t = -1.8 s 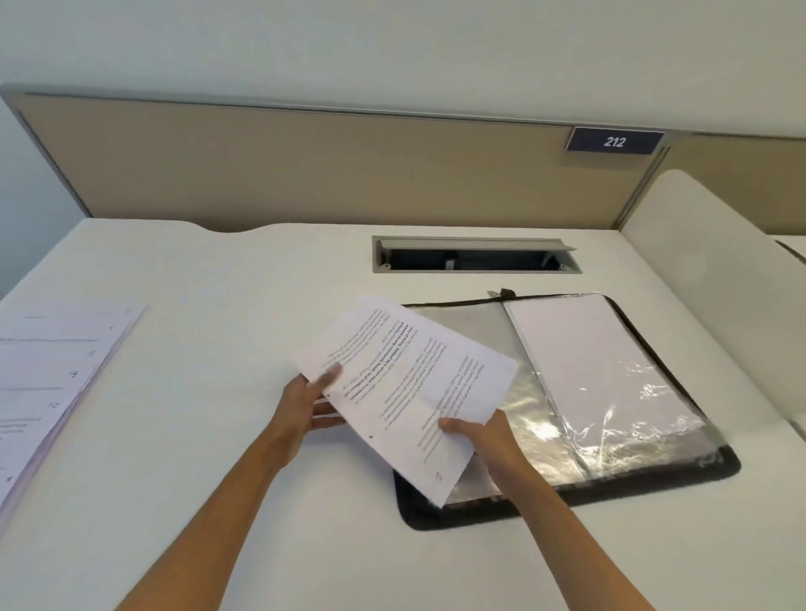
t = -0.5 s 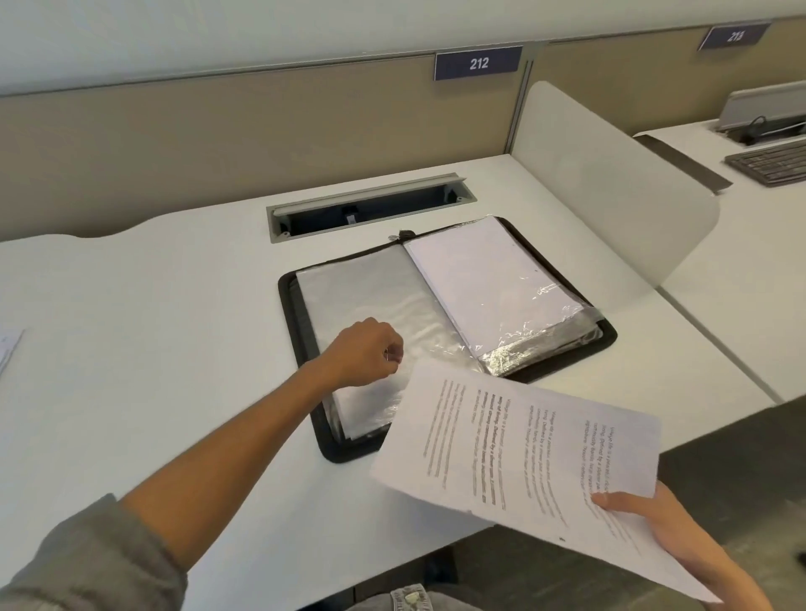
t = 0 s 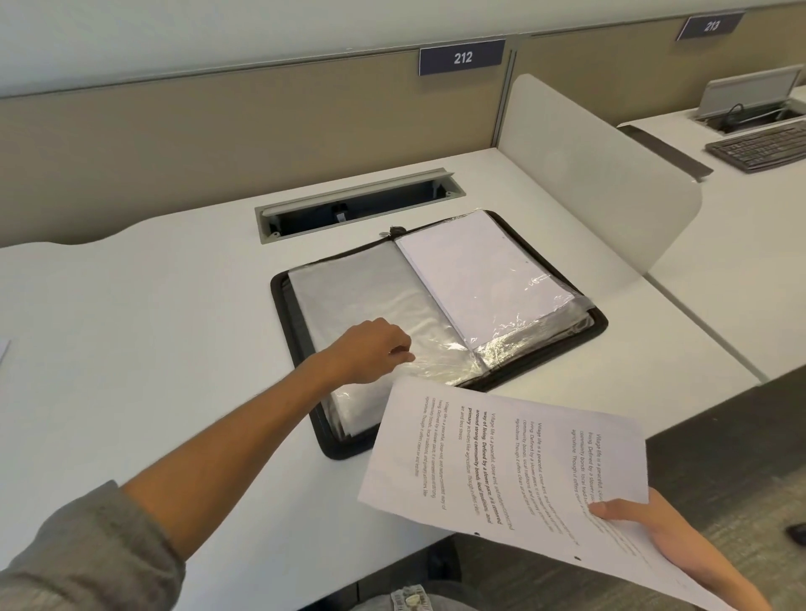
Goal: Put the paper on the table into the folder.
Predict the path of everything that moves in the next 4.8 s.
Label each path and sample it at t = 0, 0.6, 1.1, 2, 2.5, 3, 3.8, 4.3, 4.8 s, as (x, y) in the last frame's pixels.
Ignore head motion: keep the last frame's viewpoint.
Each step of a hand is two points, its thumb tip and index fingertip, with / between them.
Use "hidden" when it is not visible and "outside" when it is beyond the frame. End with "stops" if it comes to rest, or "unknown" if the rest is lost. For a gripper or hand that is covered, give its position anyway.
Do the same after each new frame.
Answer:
printed paper sheet: (519, 472) (549, 444) (531, 450) (501, 450) (422, 376) (398, 345) (383, 312) (376, 304) (474, 252)
left hand: (408, 352)/(397, 358) (367, 365)/(386, 371) (362, 374)/(374, 374) (328, 381)/(336, 391) (357, 408)/(377, 396) (359, 399)/(359, 399) (357, 416)/(353, 414) (378, 382)/(379, 368) (399, 361)/(404, 332)
right hand: (600, 534)/(567, 487) (577, 501)/(579, 484) (562, 517)/(568, 508) (518, 511)/(532, 514) (443, 420)/(457, 404) (422, 402)/(422, 395) (405, 364)/(397, 377) (388, 383)/(410, 333) (553, 297)/(555, 284)

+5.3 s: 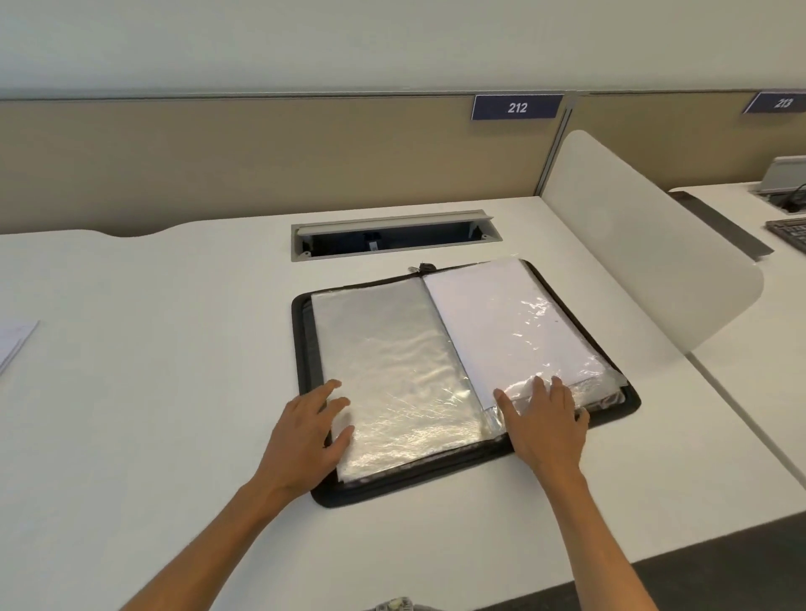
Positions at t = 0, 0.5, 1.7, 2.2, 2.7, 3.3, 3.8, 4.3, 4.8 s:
printed paper sheet: hidden outside outside outside (30, 319) (47, 322) (184, 399) (423, 406) (544, 445)
left hand: (350, 429)/(345, 407) (198, 446)/(198, 431) (29, 378)/outside (31, 380)/outside (27, 394)/(56, 366) (16, 382)/(25, 369) (195, 385)/(205, 372) (354, 433)/(349, 414) (395, 427)/(385, 438)
right hand: (503, 394)/(538, 380) (275, 439)/(278, 406) (21, 325)/(45, 317) (90, 297)/(93, 301) (186, 305)/(202, 313) (225, 342)/(231, 324) (320, 422)/(333, 391) (489, 455)/(509, 424) (570, 494)/(584, 462)

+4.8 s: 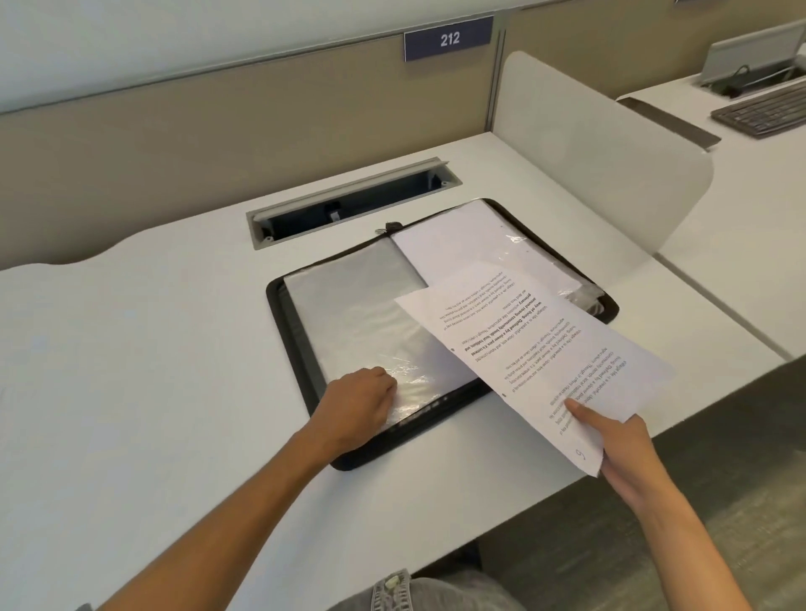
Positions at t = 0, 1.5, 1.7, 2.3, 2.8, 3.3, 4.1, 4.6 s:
printed paper sheet: (531, 357) (527, 448) (522, 464) (545, 454) (530, 458) (518, 455) (407, 352) (384, 306)
left hand: (394, 382)/(387, 395) (370, 375)/(375, 381) (355, 384)/(360, 390) (357, 412)/(348, 417) (365, 408)/(341, 416) (348, 418)/(350, 424) (354, 417)/(349, 414) (361, 422)/(358, 422)
right hand: (567, 402)/(575, 371) (580, 524)/(573, 496) (574, 545)/(568, 519) (579, 541)/(577, 522) (558, 535)/(562, 534) (529, 530)/(536, 529) (447, 431)/(438, 428) (409, 376)/(400, 369)

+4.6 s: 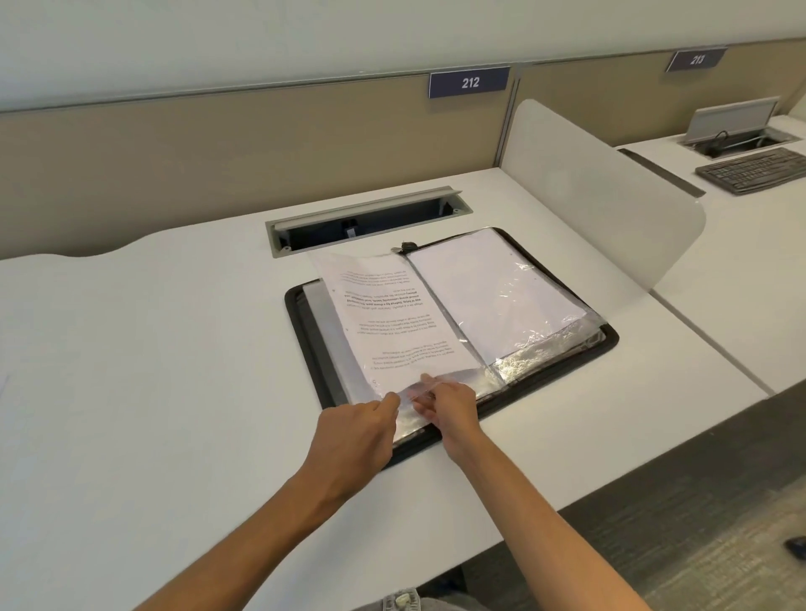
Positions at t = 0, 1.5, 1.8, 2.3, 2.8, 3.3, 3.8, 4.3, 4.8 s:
printed paper sheet: (393, 321) (494, 286) stops
printed paper sheet: hidden outside outside outside outside outside (71, 335) (134, 331) (315, 360)
left hand: (384, 428)/(383, 427) (295, 408)/(287, 403) (135, 467)/(131, 463) outside outside outside outside (25, 385)/(61, 362) (196, 343)/(224, 343)
right hand: (428, 387)/(419, 380) (409, 370)/(416, 345) (230, 485)/(227, 448) (66, 453)/(64, 419) outside (22, 360)/(24, 356) (161, 314)/(158, 305) (252, 356)/(247, 339) (383, 357)/(383, 338)

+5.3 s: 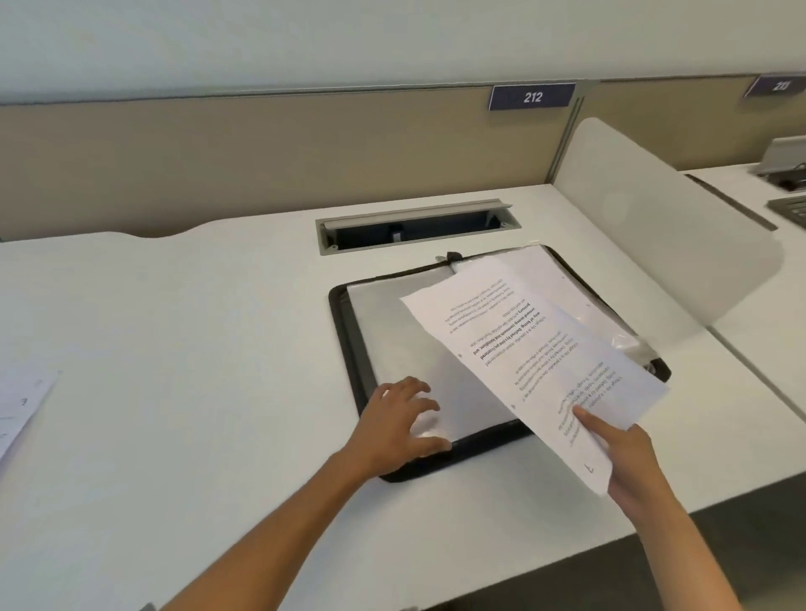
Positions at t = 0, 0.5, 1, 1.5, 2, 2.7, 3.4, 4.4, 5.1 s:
printed paper sheet: (529, 357) (600, 400) (596, 491) (586, 497) (579, 497) (573, 499) (568, 501) (487, 425) (437, 348)
left hand: (449, 440)/(440, 412) (453, 402)/(452, 407) (471, 389)/(458, 390) (450, 385)/(463, 395) (427, 403)/(451, 389) (419, 406)/(454, 399) (422, 405)/(420, 413) (432, 415)/(429, 416) (428, 433)/(442, 408)
right hand: (577, 412)/(582, 389) (646, 468)/(647, 440) (695, 582)/(657, 548) (643, 562)/(638, 549) (635, 579)/(634, 566) unknown

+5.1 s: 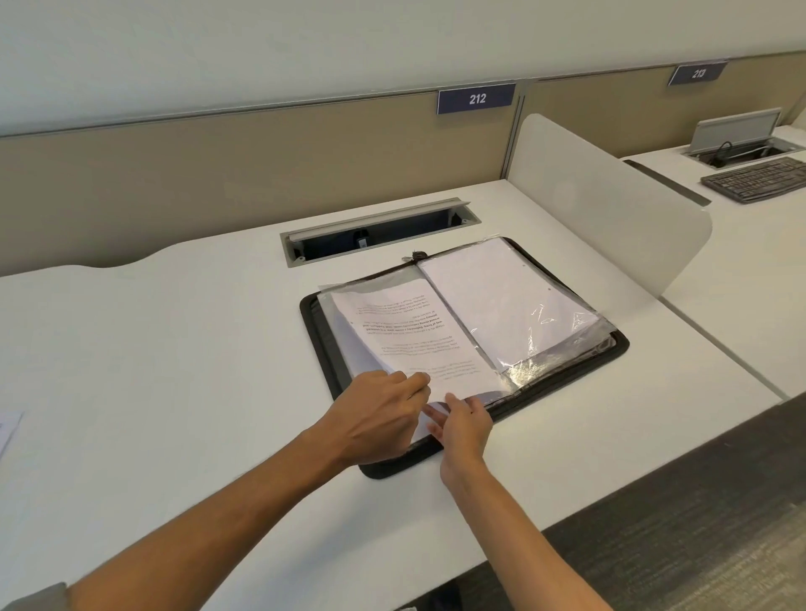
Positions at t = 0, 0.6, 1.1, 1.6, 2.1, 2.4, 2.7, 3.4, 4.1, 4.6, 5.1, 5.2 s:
printed paper sheet: (413, 346) (402, 329) (402, 306) (510, 287) (516, 295) stops
printed paper sheet: hidden hidden hidden hidden outside outside outside outside (29, 385) (140, 352) (280, 369) (322, 376)
black zip folder with clear plastic sleeves: (461, 346) (462, 346) (462, 346) (461, 351) (482, 343) stops
left hand: (407, 425)/(417, 399) (410, 418)/(423, 395) (422, 400)/(447, 359) (364, 354)/(370, 324) (264, 403)/(272, 384) (148, 436)/(149, 421) (37, 500)/(5, 486) (6, 504)/outside (6, 506)/outside outside (183, 415)/(196, 395) (224, 409)/(237, 387)
right hand: (450, 396)/(450, 384) (460, 375)/(444, 387) (469, 344)/(466, 336) (570, 305)/(596, 282) (439, 347)/(452, 328) (257, 438)/(257, 412) (114, 501)/(132, 466) outside/(22, 410) (65, 348)/(51, 354) (219, 325)/(211, 314) (351, 369)/(347, 352) (376, 373)/(373, 353)

